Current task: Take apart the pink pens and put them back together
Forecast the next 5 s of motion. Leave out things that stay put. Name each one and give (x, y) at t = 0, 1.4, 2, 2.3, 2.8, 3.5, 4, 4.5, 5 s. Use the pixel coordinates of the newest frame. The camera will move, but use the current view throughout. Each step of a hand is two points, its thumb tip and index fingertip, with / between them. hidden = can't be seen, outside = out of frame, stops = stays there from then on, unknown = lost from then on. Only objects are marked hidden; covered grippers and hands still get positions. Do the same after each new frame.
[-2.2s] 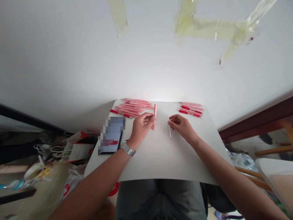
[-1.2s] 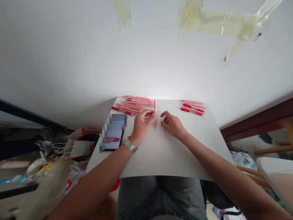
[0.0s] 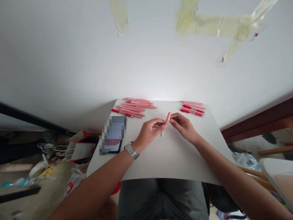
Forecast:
pink pen barrel: (168, 118) (168, 124) (167, 123) (168, 120) (171, 119) (175, 117) stops
short pink pen grip section: (163, 128) hidden hidden (159, 119) (161, 122) (159, 121) (158, 120) (158, 121) hidden
left hand: (167, 126)/(167, 126) (165, 125)/(166, 119) (163, 122)/(163, 120) (162, 121)/(160, 119) (164, 123)/(162, 123) (163, 122)/(161, 122) (162, 120)/(160, 123) (162, 121)/(161, 123) (169, 133)/(173, 131)
right hand: (170, 120)/(169, 119) (169, 128)/(167, 127) (170, 128)/(168, 124) (174, 123)/(173, 120) (177, 117)/(175, 118) (178, 117)/(175, 117) (175, 119)/(175, 119) stops

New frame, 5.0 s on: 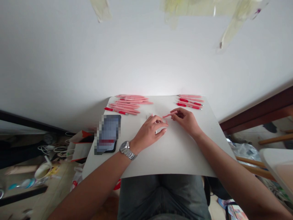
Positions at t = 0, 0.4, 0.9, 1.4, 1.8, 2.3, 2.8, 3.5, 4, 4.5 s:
pink pen barrel: (170, 114) (171, 114) (172, 112) (171, 112) (170, 112) (171, 116) (172, 119) (171, 121) (170, 121) (168, 122)
white pen refill: (155, 127) (155, 128) (155, 128) (155, 126) (155, 124) (155, 121) (156, 123) (156, 123) hidden hidden
left hand: (165, 129)/(169, 127) (158, 121)/(160, 122) (156, 119)/(158, 121) (165, 130)/(168, 127) (172, 140)/(176, 137) (163, 130)/(169, 131) (163, 134)/(165, 129) (158, 135)/(161, 133) (159, 127)/(161, 126) (160, 124)/(162, 123)
right hand: (171, 114)/(171, 114) (171, 113)/(172, 113) (173, 112)/(173, 111) (173, 114)/(171, 113) (173, 116)/(170, 113) (173, 118)/(173, 117) (173, 120)/(174, 121) (172, 120)/(175, 123) (171, 121)/(174, 123) (170, 121)/(172, 123)

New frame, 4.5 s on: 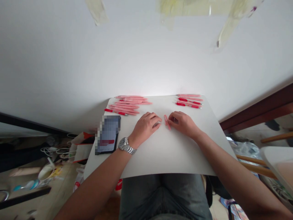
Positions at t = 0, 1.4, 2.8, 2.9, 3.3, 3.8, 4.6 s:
left hand: (160, 124)/(162, 123) (141, 117)/(142, 118) (154, 124)/(152, 126) (155, 125)/(152, 127) (147, 117)/(144, 120) (150, 121)/(148, 122) (148, 120)/(146, 121)
right hand: (169, 121)/(171, 123) (174, 112)/(177, 116) (174, 110)/(177, 115) (174, 110)/(177, 115) (174, 111)/(177, 115) (174, 111)/(177, 115) (172, 114)/(175, 118)

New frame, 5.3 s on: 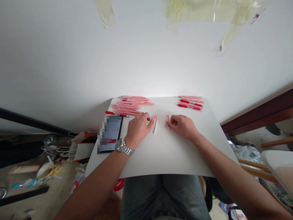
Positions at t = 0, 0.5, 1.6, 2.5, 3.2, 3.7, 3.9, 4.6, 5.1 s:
small pink pen plunger: (166, 124) (166, 124) (166, 124) (166, 122) (167, 117) stops
left hand: (154, 119)/(148, 121) (153, 119)/(150, 122) (159, 122)/(159, 120) (160, 124)/(161, 121) (158, 117)/(157, 117) (159, 117)/(158, 118) (159, 117)/(159, 116) (161, 119)/(161, 118) (160, 119)/(160, 118)
right hand: (168, 122)/(175, 126) (168, 123)/(175, 126) (169, 121)/(171, 122) (167, 125)/(166, 121) (169, 122)/(166, 117) (170, 121)/(169, 120) stops

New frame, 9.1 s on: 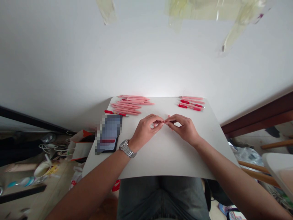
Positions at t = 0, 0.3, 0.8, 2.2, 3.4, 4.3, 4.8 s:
small pink pen plunger: (164, 122) (165, 121) (162, 121) (157, 111) (160, 116) (164, 116) hidden
left hand: (163, 124)/(164, 123) (163, 124)/(164, 123) (162, 123)/(164, 122) (157, 116)/(158, 111) (160, 119)/(160, 115) (162, 122)/(167, 115) (162, 122)/(166, 114)
right hand: (167, 123)/(166, 123) (168, 123)/(165, 121) (168, 122)/(174, 121) (168, 124)/(168, 124) (166, 126)/(166, 125) stops

